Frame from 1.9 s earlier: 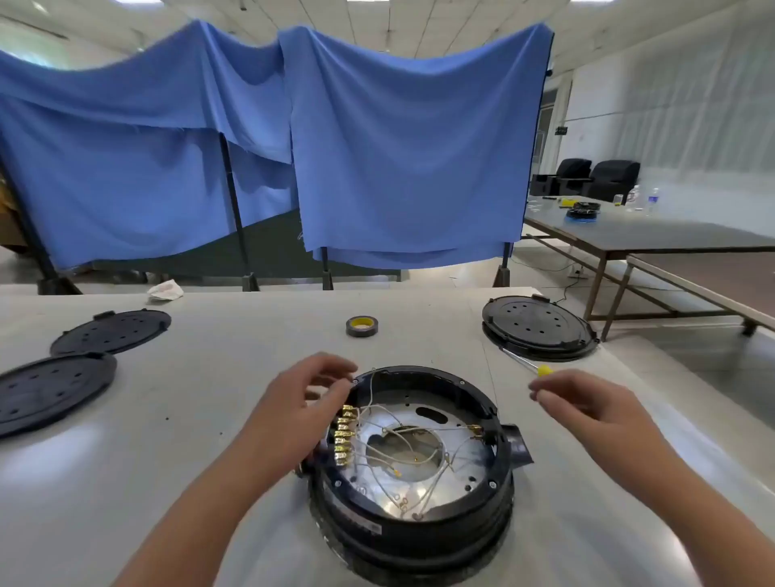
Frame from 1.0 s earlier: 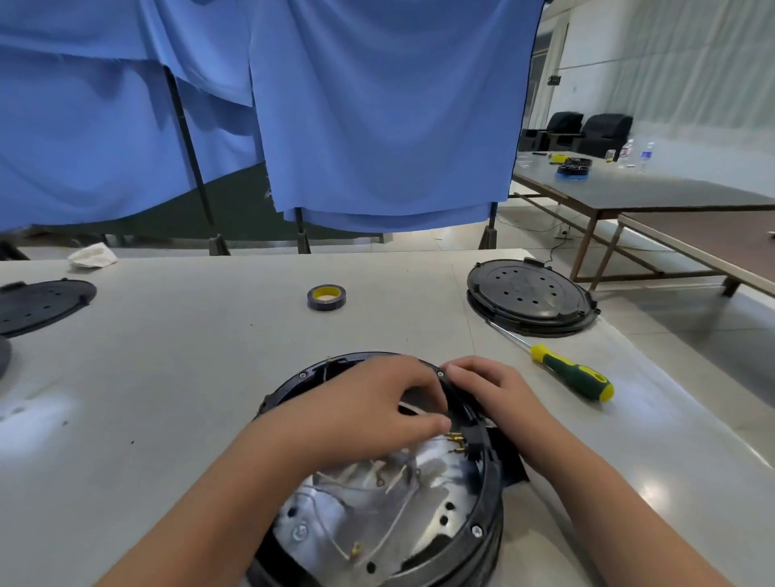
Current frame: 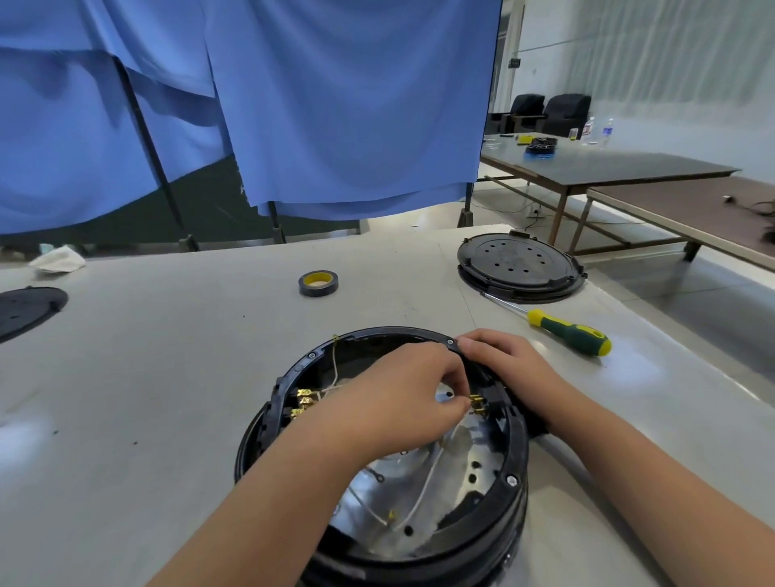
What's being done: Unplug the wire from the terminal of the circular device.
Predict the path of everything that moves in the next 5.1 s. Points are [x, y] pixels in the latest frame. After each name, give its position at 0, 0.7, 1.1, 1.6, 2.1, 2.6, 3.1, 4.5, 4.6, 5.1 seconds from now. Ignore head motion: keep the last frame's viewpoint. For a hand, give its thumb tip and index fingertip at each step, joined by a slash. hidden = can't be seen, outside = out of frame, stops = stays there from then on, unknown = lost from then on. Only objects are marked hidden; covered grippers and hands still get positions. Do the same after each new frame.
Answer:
round black device housing: [384, 466] [383, 465] [386, 469] [386, 466] [385, 464] [384, 465] [384, 465] [399, 446] [400, 446] [393, 458]
white wire with brass terminals: hidden hidden hidden hidden hidden hidden hidden [455, 319] [451, 318] [438, 316]
left hand: [472, 393]/[473, 398] [476, 392]/[475, 396] [474, 387]/[469, 392] [469, 382]/[470, 386] [465, 382]/[467, 387] [463, 382]/[466, 389] [451, 384]/[459, 394] [415, 367]/[420, 333] [415, 366]/[420, 335] [471, 387]/[473, 378]
right hand: [456, 343]/[446, 352] [457, 342]/[447, 352] [455, 342]/[447, 354] [454, 342]/[447, 354] [454, 343]/[449, 356] [454, 342]/[447, 354] [454, 344]/[447, 354] [460, 315]/[456, 316] [455, 317]/[452, 318] [424, 321]/[412, 326]

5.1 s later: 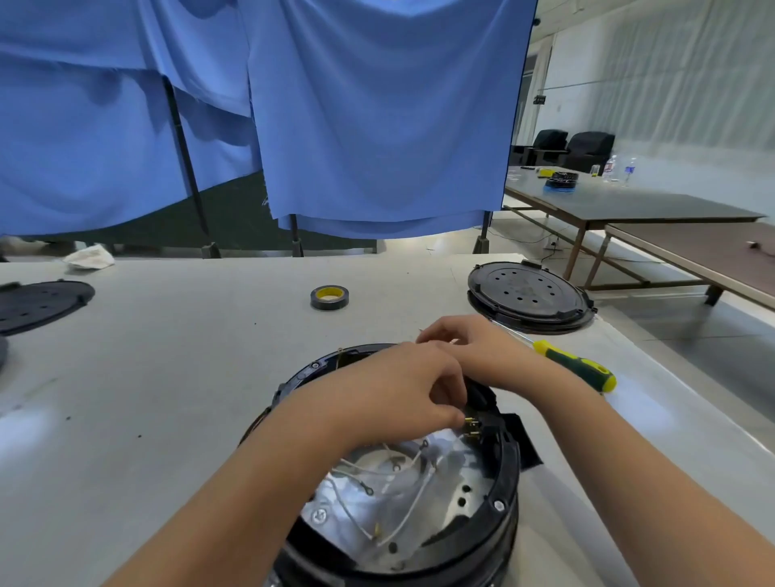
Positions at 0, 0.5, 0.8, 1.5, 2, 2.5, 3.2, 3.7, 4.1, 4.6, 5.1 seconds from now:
white wire with brass terminals: [443, 337] [426, 333] [426, 333] [426, 333] hidden hidden hidden hidden hidden hidden hidden
white wire with brass terminals: hidden hidden hidden hidden [412, 381] [424, 329] [453, 342] [444, 339] stops
left hand: [466, 409]/[469, 400] [467, 419]/[470, 422] [464, 412]/[468, 425] [446, 415]/[447, 425] [450, 336]/[458, 337] [418, 273]/[418, 265] [368, 373]/[379, 342] [470, 447]/[463, 431] [468, 423]/[456, 440] [457, 421]/[458, 436] [449, 422]/[459, 433]
right hand: [427, 341]/[415, 345] [425, 344]/[410, 349] [423, 344]/[412, 353] [425, 343]/[410, 352] [419, 349]/[420, 359] [423, 332]/[420, 328] [455, 347]/[454, 347] [473, 386]/[438, 357] [476, 391]/[442, 366] stops

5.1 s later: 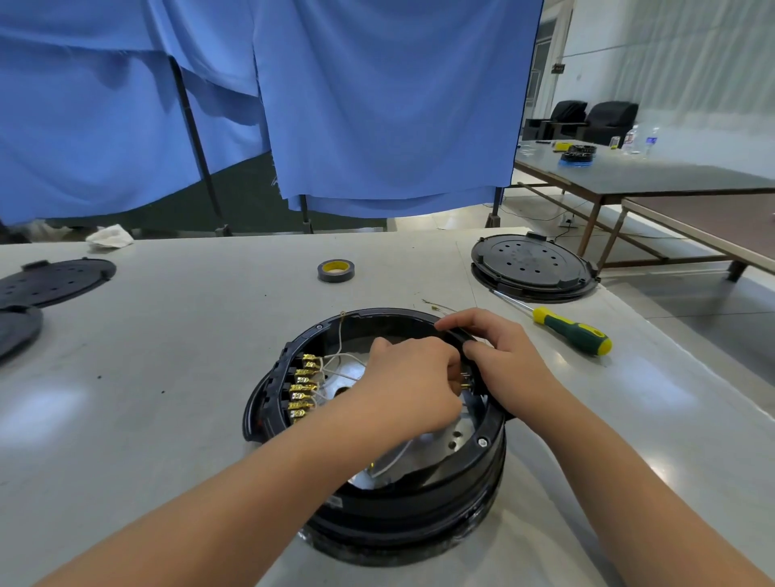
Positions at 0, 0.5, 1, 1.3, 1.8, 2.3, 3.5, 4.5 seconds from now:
round black device housing: [378, 430] [376, 430] [377, 432] [378, 431] [387, 418] [386, 409] [364, 414] [371, 414]
white wire with brass terminals: [404, 450] [396, 459] [394, 457] [393, 456] [422, 421] stops
left hand: [443, 378]/[450, 385] [442, 377]/[451, 386] [443, 379]/[454, 388] [449, 368]/[445, 384] [359, 289]/[373, 265] [307, 332]/[328, 323] stops
right hand: [471, 351]/[436, 327] [470, 351]/[435, 329] [471, 352]/[436, 327] [470, 351]/[434, 329] [470, 331]/[433, 319] [427, 316]/[407, 310] [319, 345]/[320, 350] [315, 361]/[315, 360]

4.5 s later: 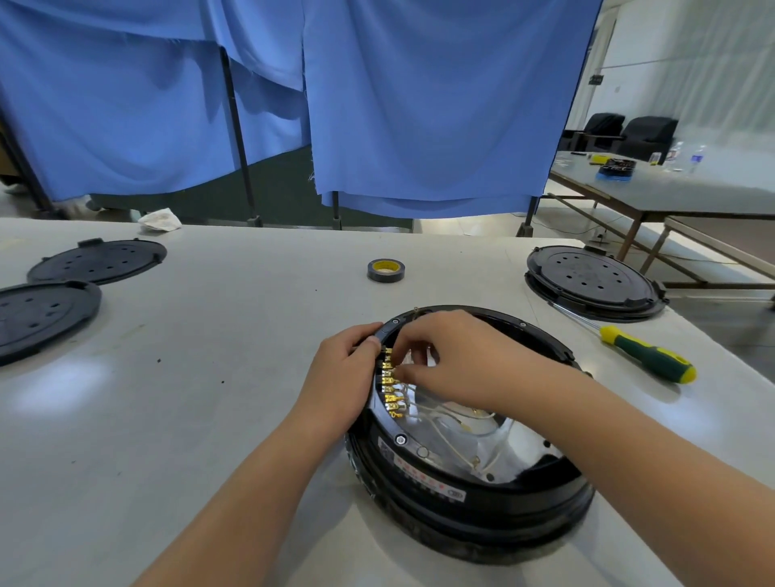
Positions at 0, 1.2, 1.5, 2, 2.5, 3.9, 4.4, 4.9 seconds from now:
white wire with brass terminals: hidden [435, 373] [461, 391] [462, 391] [456, 380] [516, 271] hidden hidden
white wire with brass terminals: [458, 411] [458, 411] [458, 411] [458, 411] [458, 411] [458, 411] [465, 427] [462, 429]
left hand: [377, 335]/[408, 330] [384, 341]/[414, 325] [383, 342]/[415, 326] [383, 342]/[414, 331] [383, 340]/[409, 329] [390, 345]/[400, 320] [380, 341]/[417, 328] [379, 343]/[413, 329]
right hand: [390, 365]/[389, 363] [397, 334]/[397, 344] [395, 345]/[403, 359] [398, 346]/[407, 362] [418, 348]/[419, 363] [490, 275]/[480, 275] [383, 383]/[383, 385] [392, 381]/[385, 383]

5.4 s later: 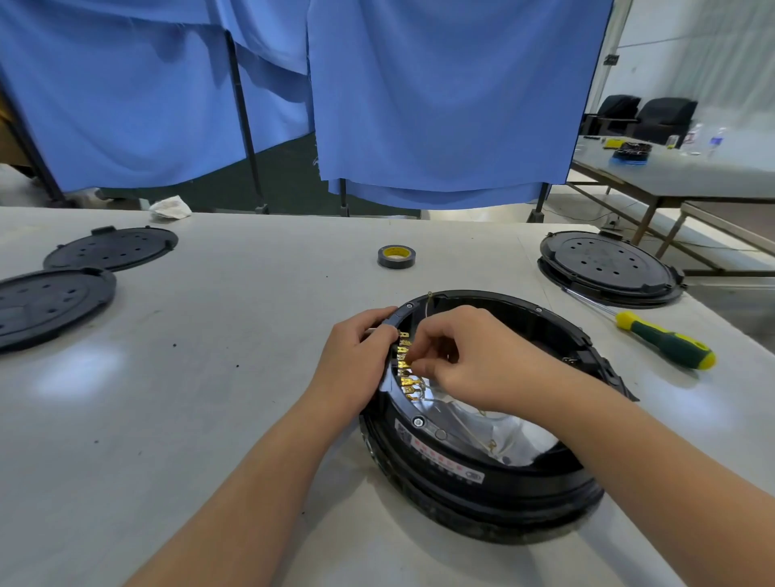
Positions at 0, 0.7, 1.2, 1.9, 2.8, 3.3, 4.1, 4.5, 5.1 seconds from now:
white wire with brass terminals: [477, 414] [472, 361] [553, 276] [511, 298] hidden hidden hidden hidden hidden
white wire with brass terminals: [446, 398] [446, 398] [446, 398] [446, 398] hidden hidden [473, 371] [590, 298] [529, 307]
left hand: [392, 326]/[427, 312] [394, 326]/[425, 312] [397, 328]/[415, 307] [397, 325]/[410, 306] [405, 338]/[426, 316] [402, 343]/[424, 311] [402, 339]/[422, 312] [401, 340]/[418, 308] [397, 342]/[408, 307]
right hand: [408, 364]/[404, 368] [424, 313]/[423, 316] [495, 228]/[494, 232] [515, 306]/[508, 307] [405, 387]/[399, 387] [408, 388]/[404, 386] [436, 350]/[436, 353] [527, 265]/[516, 267] [530, 310]/[517, 311]

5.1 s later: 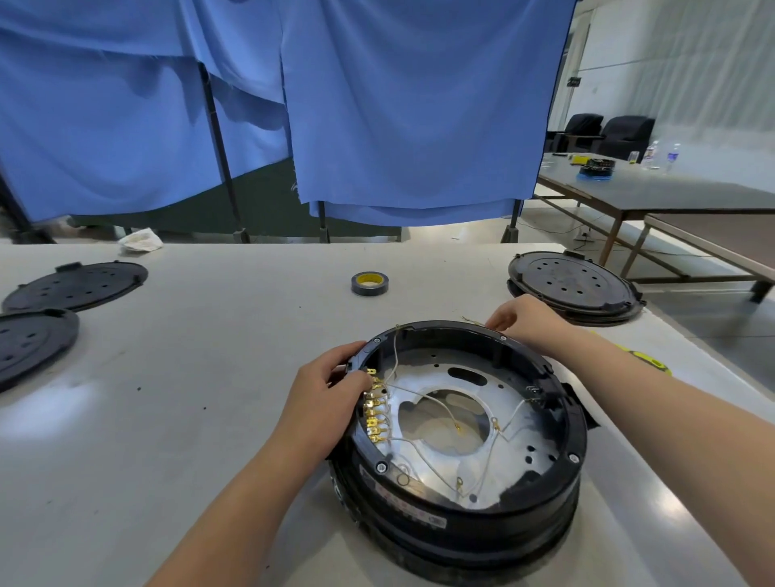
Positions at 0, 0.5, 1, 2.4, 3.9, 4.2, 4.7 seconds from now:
white wire with brass terminals: [429, 397] [429, 397] [440, 403] [442, 413] [435, 436] [428, 428] [433, 447]
left hand: [365, 376]/[375, 341] [367, 375]/[378, 342] [366, 368]/[389, 342] [363, 368]/[394, 350] [363, 367]/[383, 345] [363, 369]/[393, 352] [363, 368]/[392, 349]
right hand: [499, 334]/[487, 335] [480, 301]/[467, 299] [374, 381]/[370, 385] [378, 392]/[379, 395] [385, 396]/[394, 401] [388, 389]/[385, 390] [381, 416]/[386, 425]

